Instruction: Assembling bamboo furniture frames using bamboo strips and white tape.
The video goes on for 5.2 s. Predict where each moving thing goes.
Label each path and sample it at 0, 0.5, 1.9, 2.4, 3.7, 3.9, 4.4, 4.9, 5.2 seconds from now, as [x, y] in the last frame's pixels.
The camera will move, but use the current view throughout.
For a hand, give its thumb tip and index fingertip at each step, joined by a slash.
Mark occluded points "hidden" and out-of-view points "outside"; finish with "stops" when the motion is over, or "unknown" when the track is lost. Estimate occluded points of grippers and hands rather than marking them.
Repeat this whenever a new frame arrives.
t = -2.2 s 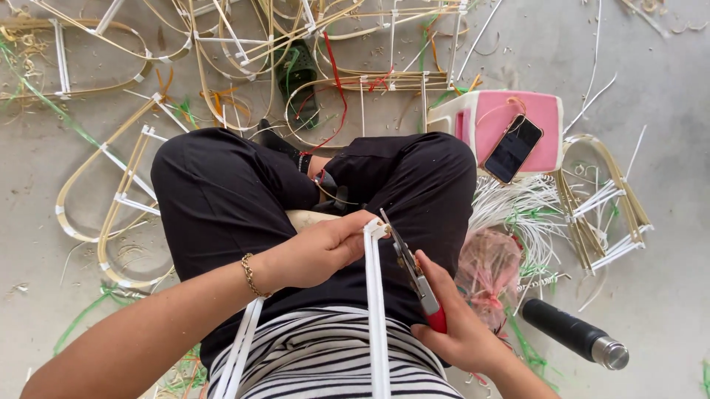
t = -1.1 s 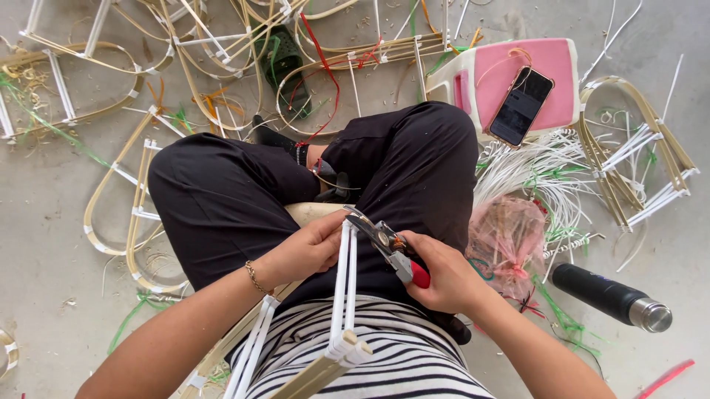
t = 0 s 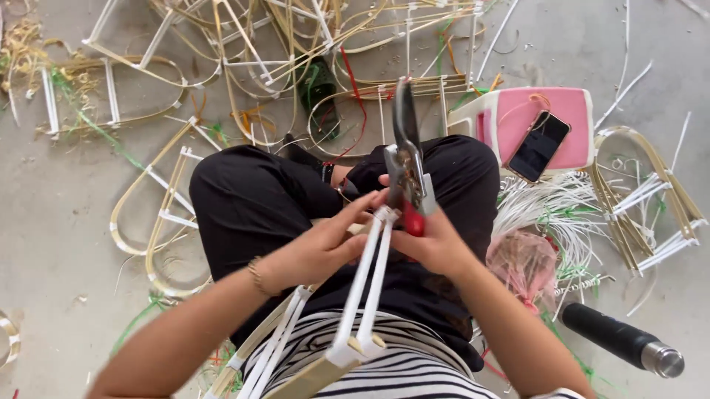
U-shaped bamboo frame with white taped crossbars: [333, 316] [360, 318] [358, 332] [256, 216] [386, 101] [362, 111] [434, 161] [293, 131] [314, 120]
red-handled pruning shears: [408, 172] [484, 242] [421, 272] [521, 241] hidden hidden hidden [477, 263] [477, 263]
left hand: [366, 233]/[379, 202] [377, 231]/[378, 241] [384, 249]/[397, 244] [197, 48]/[213, 66] [287, 214]/[265, 150] [280, 214]/[251, 150] [325, 214]/[341, 202] [317, 240]/[333, 227] [311, 244]/[327, 232]
right hand: [390, 236]/[390, 181] [449, 299]/[450, 259] [430, 309]/[430, 254] [491, 271]/[504, 248] [368, 169]/[356, 146] [357, 167]/[343, 144] [378, 156]/[368, 124] [467, 255]/[469, 252] [432, 278]/[435, 274]

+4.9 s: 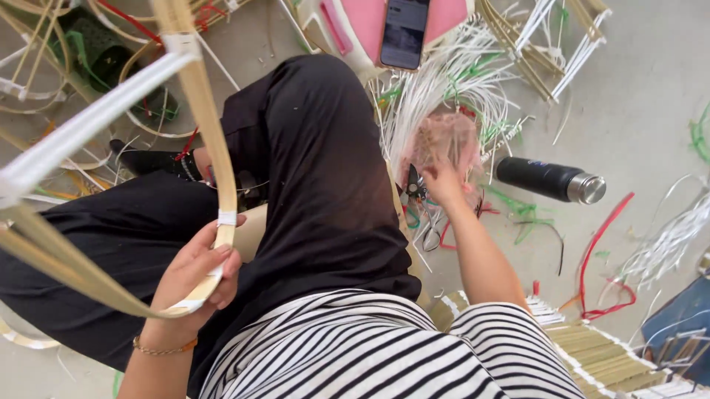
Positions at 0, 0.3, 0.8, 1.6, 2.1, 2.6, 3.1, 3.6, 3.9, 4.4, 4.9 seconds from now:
U-shaped bamboo frame with white taped crossbars: [122, 133] [142, 107] [180, 146] [147, 197] [55, 91] [63, 121] [21, 93] [86, 109] [137, 79] [210, 63] [179, 63]
dark gray cloth with red trim: [255, 175] [255, 175] [255, 175] [255, 175] [255, 175] [255, 175] [255, 175] [280, 161] [212, 158] [193, 158] [216, 141]
left hand: [226, 246]/[245, 220] [223, 252]/[240, 228] [217, 262]/[237, 233] [173, 277]/[192, 244] [201, 231]/[218, 203] [171, 259]/[185, 228] [177, 212]/[192, 186] [199, 212]/[200, 181] [210, 209]/[209, 177] [210, 226]/[212, 189] [217, 236]/[226, 210]
right hand: [422, 172]/[424, 166] [398, 205]/[400, 200] [379, 215]/[376, 201] [400, 233]/[403, 232] [410, 179]/[406, 181] [369, 143]/[367, 134] [409, 31]/[403, 30] [266, 149]/[263, 140] [221, 139]/[201, 129] [190, 151]/[177, 108] [208, 138]/[197, 112]

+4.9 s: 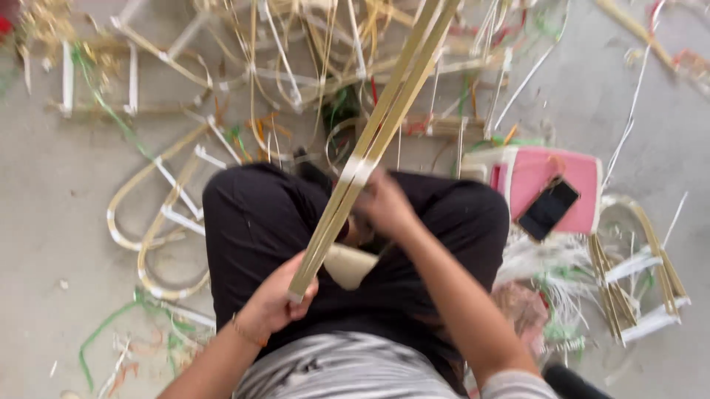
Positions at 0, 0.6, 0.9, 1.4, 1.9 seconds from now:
U-shaped bamboo frame with white taped crossbars: [372, 150] [363, 268] [334, 245] [339, 245] [312, 242]
dark gray cloth with red trim: [364, 211] [358, 220] [397, 193] [408, 205] [401, 227]
left hand: [313, 271]/[325, 253] [327, 240]/[339, 254] [326, 272]/[331, 281] [253, 259]/[268, 233] [313, 243]/[340, 246]
right hand: [352, 201]/[355, 179] [348, 214]/[345, 214] [364, 194]/[363, 187] [436, 188]/[397, 182] [408, 200]/[395, 187]

